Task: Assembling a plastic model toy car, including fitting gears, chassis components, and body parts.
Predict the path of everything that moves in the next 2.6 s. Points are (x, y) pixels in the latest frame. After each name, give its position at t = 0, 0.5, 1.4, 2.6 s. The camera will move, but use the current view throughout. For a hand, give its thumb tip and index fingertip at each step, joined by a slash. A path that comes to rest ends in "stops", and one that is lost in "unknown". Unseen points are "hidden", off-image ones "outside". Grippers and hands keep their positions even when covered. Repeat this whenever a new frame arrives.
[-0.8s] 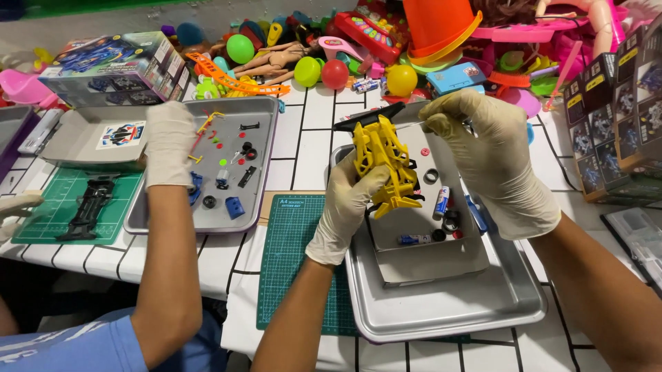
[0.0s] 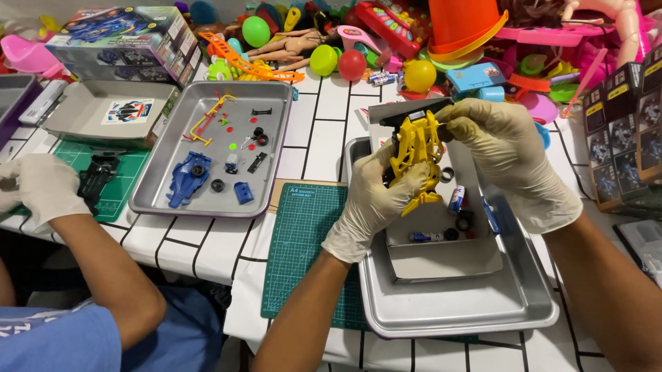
left hand: (425, 167)/(423, 145) (432, 174)/(425, 159) (427, 171)/(427, 152) (426, 172)/(429, 153)

